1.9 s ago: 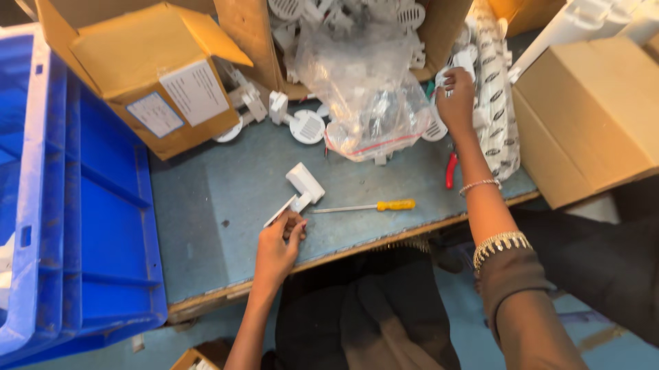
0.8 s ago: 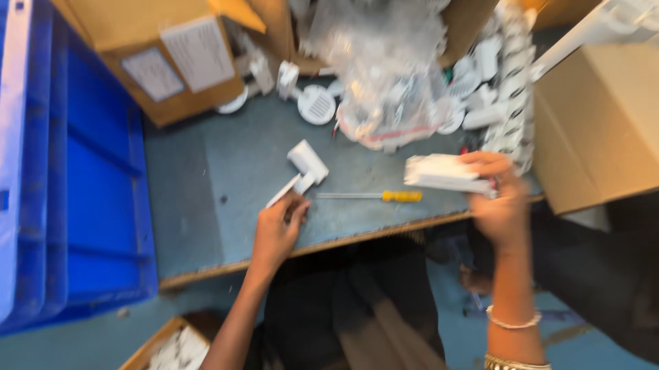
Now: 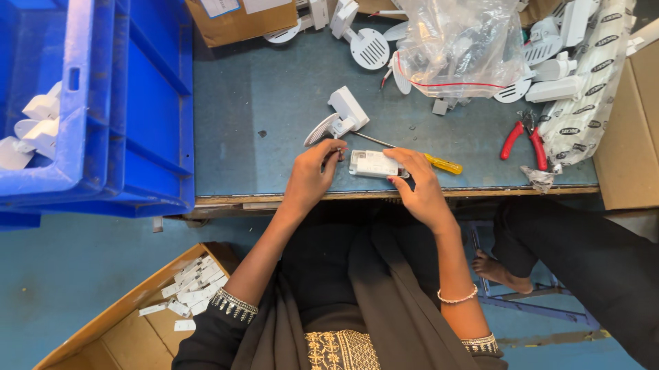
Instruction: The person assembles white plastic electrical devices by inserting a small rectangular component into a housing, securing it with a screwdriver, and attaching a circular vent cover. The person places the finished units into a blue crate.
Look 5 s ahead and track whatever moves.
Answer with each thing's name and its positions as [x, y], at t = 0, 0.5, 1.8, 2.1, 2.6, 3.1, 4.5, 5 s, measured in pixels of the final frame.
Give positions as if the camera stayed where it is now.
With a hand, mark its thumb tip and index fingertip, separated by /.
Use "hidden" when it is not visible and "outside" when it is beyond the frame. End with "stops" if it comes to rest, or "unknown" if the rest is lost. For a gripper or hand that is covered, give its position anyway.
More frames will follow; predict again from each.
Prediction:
white housing with round vent cover: [341, 118] [341, 121] [350, 128] [352, 125] [353, 126] [359, 129] [371, 125] [371, 125]
yellow-handled screwdriver: [417, 156] [417, 156] [418, 158] [476, 133] [467, 153] [421, 151] [409, 146] [404, 147]
left hand: [338, 155]/[342, 142] [342, 157]/[345, 146] [343, 161]/[347, 153] [347, 159]/[351, 152] [342, 165]/[352, 157] [350, 166]/[357, 155] [358, 164]/[364, 159] [361, 164]/[363, 158]
right hand: [388, 179]/[386, 152] [352, 163]/[353, 151] [451, 170]/[456, 155] [516, 147]/[530, 138] [601, 141]/[526, 172] [501, 126]/[471, 162] [473, 106]/[456, 143] [469, 107]/[451, 142]

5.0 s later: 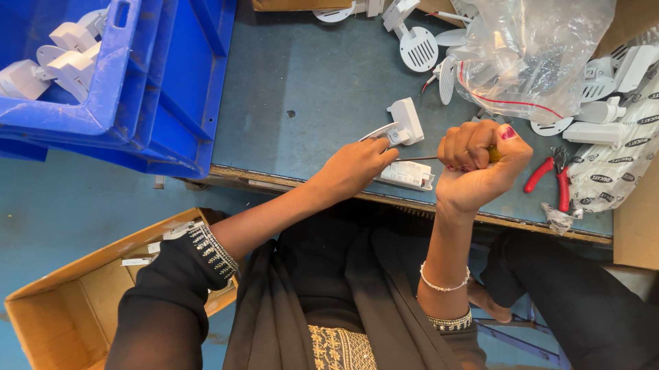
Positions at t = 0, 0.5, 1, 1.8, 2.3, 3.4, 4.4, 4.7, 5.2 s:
white housing with round vent cover: [398, 127] [406, 134] [403, 136] [404, 133] [412, 139] stops
yellow-handled screwdriver: [439, 158] [438, 155] [445, 160] [433, 157] [431, 159] [421, 158] stops
right hand: [514, 131]/[483, 164] [511, 128]/[481, 162] [521, 144]/[490, 177] [508, 131]/[479, 166] [505, 134]/[474, 171] [485, 137]/[461, 176] [480, 138]/[459, 174] [478, 139]/[459, 175] [487, 139]/[461, 176]

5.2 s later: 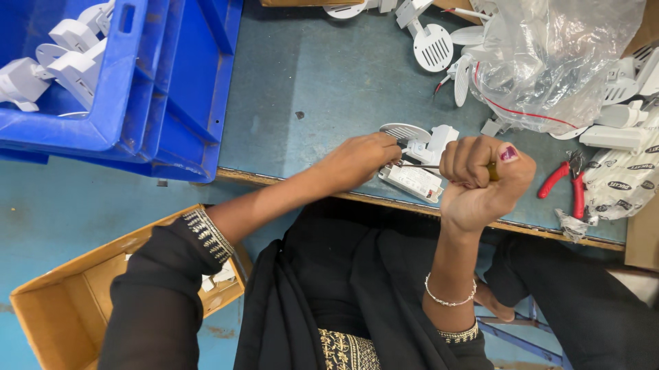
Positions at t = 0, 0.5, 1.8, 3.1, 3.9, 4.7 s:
white housing with round vent cover: [424, 145] [422, 142] [423, 142] [435, 145] [432, 146] [404, 118]
white rectangular driver module: [411, 181] [411, 181] [411, 181] [411, 181] [411, 181] [397, 157]
yellow-handled screwdriver: [442, 168] [449, 170] [489, 190] [477, 183] [551, 206] [519, 165]
left hand: [386, 161]/[393, 160] [392, 162]/[394, 157] [378, 156]/[391, 151] [399, 168]/[407, 163] [396, 171]/[406, 161] [373, 138]/[380, 130]
right hand: [515, 153]/[482, 189] [520, 142]/[486, 177] [569, 176]/[524, 199] [543, 139]/[508, 172] [626, 239]/[591, 230] [400, 173]/[409, 150]

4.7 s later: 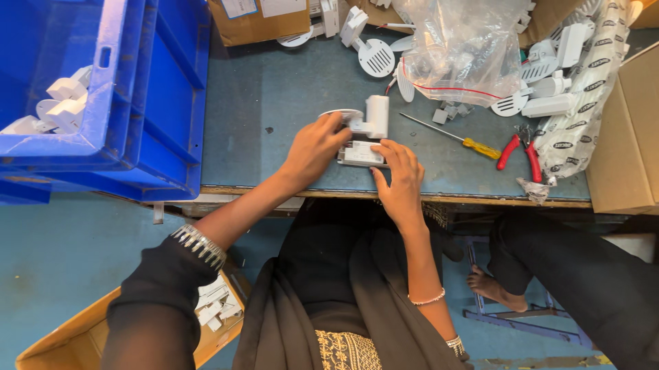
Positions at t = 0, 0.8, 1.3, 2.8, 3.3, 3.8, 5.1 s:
white housing with round vent cover: [364, 120] [366, 133] [366, 132] [346, 152] [347, 151] [333, 167] [341, 161]
white rectangular driver module: [364, 154] [390, 170] [389, 165] [389, 165] [389, 167] [388, 164] [394, 175]
small grey plastic terminal cap: hidden hidden [441, 111] [407, 142] [386, 149] [369, 163] [375, 174]
left hand: [341, 143]/[346, 134] [353, 185]/[361, 153] [355, 177]/[367, 149] [333, 147]/[312, 126] [369, 194]/[364, 142] [367, 202]/[347, 159] [368, 204]/[356, 154]
right hand: [371, 169]/[374, 146] [410, 180]/[406, 156] [438, 114]/[447, 110] [402, 144]/[413, 137] [386, 160]/[387, 138] [373, 176]/[370, 155] [374, 186]/[374, 166]

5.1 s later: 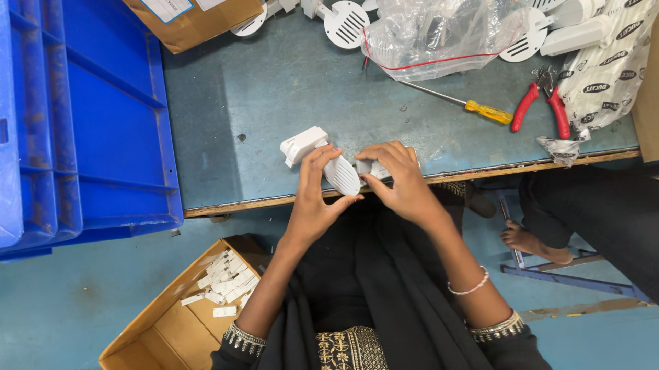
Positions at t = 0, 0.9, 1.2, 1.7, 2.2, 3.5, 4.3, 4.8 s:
white housing with round vent cover: [323, 159] [318, 150] [321, 151] [329, 147] [334, 148] [337, 145] [340, 135] [350, 98]
white rectangular driver module: [381, 169] [374, 157] [367, 162] [377, 152] [382, 161] [384, 140] [387, 118] [390, 114]
small grey plastic terminal cap: [364, 165] [357, 153] hidden hidden hidden hidden hidden hidden
left hand: [362, 199]/[337, 150] [355, 183]/[326, 138] [358, 181]/[330, 138] [363, 178]/[338, 133] [368, 179]/[345, 134] [369, 177]/[350, 144] [377, 162]/[350, 131] [355, 133]/[362, 107]
right hand: [365, 179]/[361, 157] [360, 166]/[351, 145] [364, 165]/[355, 148] [373, 161]/[368, 140] [376, 161]/[371, 137] [382, 141]/[380, 126] [389, 123]/[378, 103] [387, 120]/[392, 100]

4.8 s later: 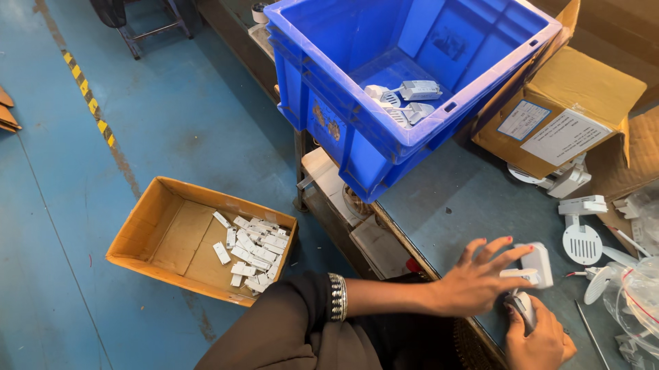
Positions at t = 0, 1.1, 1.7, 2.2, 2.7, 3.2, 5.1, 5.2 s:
white housing with round vent cover: [528, 271] [538, 271] [539, 272] [542, 257] [460, 142] [386, 39] hidden [400, 73]
white rectangular driver module: [523, 310] [527, 314] [524, 316] [562, 311] [453, 175] [363, 62] hidden [394, 97]
left hand: [499, 290]/[530, 286] [506, 296]/[522, 295] [509, 304]/[513, 302] [523, 290]/[541, 278] unknown
right hand: [509, 310]/[528, 304] [510, 311]/[531, 313] [503, 313]/[531, 308] [580, 353]/[590, 348] [560, 337]/[554, 333] [545, 328]/[539, 324] [538, 327]/[535, 323] [537, 326]/[534, 323]

